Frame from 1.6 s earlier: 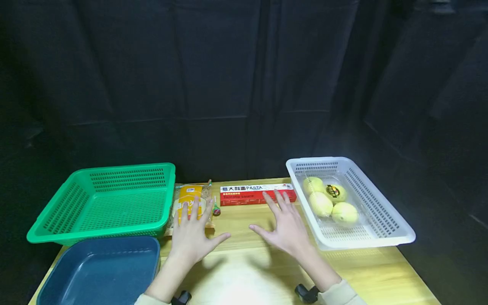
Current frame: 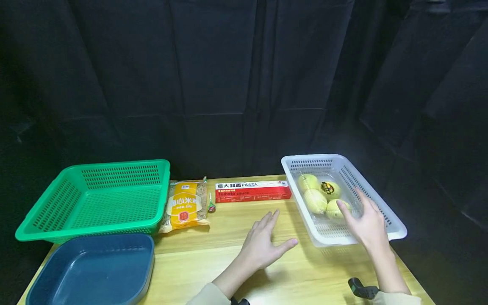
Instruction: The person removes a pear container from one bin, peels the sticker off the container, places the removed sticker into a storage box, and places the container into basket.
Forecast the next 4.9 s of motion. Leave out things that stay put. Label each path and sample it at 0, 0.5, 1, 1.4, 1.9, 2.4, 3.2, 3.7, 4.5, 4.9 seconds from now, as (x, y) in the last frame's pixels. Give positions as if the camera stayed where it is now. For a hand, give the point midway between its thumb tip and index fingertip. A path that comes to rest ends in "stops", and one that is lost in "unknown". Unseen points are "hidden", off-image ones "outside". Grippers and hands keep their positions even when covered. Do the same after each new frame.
clear plastic container of pears: (326, 197) (326, 197) (326, 197) (326, 197) (325, 197) (325, 197) (323, 196) (324, 195) (326, 190) (326, 183)
round black and gold sticker: (327, 187) (327, 187) (327, 187) (327, 187) (327, 187) (327, 187) (323, 187) (325, 185) (328, 180) (330, 173)
left hand: (294, 219) (319, 224) (327, 222) (323, 215) stops
right hand: (353, 192) (362, 189) (358, 188) (349, 192) (352, 191) (353, 191) (351, 192) (353, 190) (358, 187) (360, 181)

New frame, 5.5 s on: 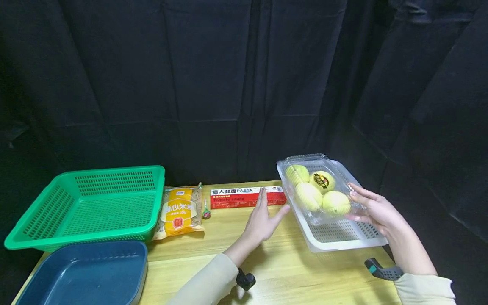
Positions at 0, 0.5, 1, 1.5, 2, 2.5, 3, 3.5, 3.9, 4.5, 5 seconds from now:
clear plastic container of pears: (318, 189) (303, 205) (296, 212) (286, 210) (275, 208) (274, 206) (270, 210) (264, 209) (260, 214) (244, 226) (240, 236)
round black and gold sticker: (321, 180) (305, 194) (296, 199) (285, 197) (276, 194) (275, 195) (271, 198) (267, 201) (263, 205) (247, 217) (242, 227)
left hand: (282, 193) (269, 169) (272, 177) (262, 181) (252, 179) (250, 178) (244, 185) (241, 194) (242, 210) (228, 227) (224, 236)
right hand: (351, 187) (338, 194) (330, 194) (328, 198) (322, 197) (319, 197) (317, 197) (308, 204) (305, 206) (289, 216) (287, 227)

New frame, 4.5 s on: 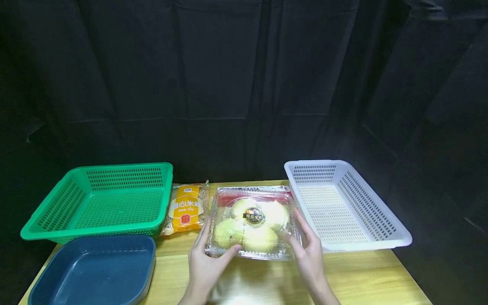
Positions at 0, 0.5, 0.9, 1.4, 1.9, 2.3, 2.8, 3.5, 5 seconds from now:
clear plastic container of pears: (251, 225) (247, 235) (246, 240) (247, 245) stops
round black and gold sticker: (254, 216) (248, 225) (247, 231) (248, 236) stops
left hand: (234, 225) (230, 234) (229, 243) (232, 247) (231, 249) (232, 251) (227, 231) (239, 236) (237, 238)
right hand: (297, 216) (294, 227) (292, 232) (291, 236) (288, 235) (289, 235) (290, 234) (289, 235) (263, 234)

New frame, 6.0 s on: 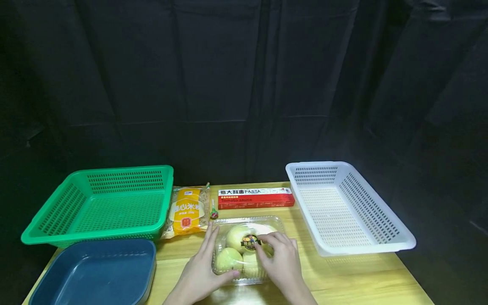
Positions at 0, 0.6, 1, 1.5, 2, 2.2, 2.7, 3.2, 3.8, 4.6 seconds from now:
round black and gold sticker: (250, 241) (251, 242) (251, 241) (250, 242) (251, 241) (251, 241) (254, 239) (256, 235) (257, 233) (251, 233)
left hand: (240, 241) (240, 241) (240, 240) (240, 241) (240, 240) (240, 240) (240, 240) (240, 240) (239, 240) (159, 244)
right hand: (264, 237) (266, 236) (265, 236) (266, 237) (268, 235) (268, 235) (270, 233) (272, 231) (273, 229) (268, 230)

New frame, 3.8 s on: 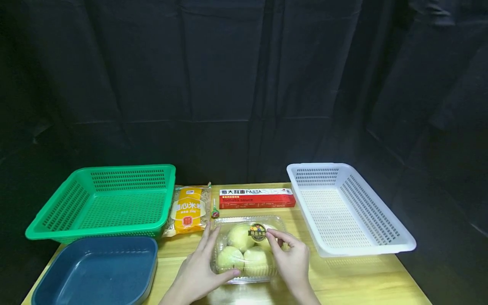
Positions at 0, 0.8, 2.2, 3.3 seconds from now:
round black and gold sticker: (258, 232) (251, 232) (228, 234) (157, 252)
left hand: (239, 240) (160, 241) (83, 260) (82, 269)
right hand: (274, 229) (269, 230) (246, 231) (181, 244)

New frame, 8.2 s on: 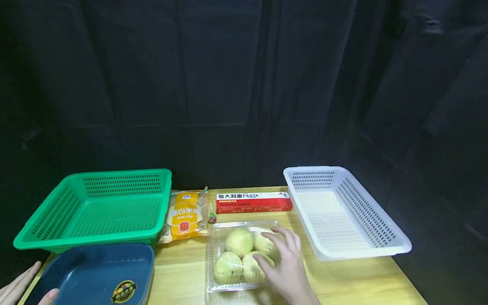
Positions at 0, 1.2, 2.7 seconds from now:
right hand: (266, 241) (284, 251) (284, 251)

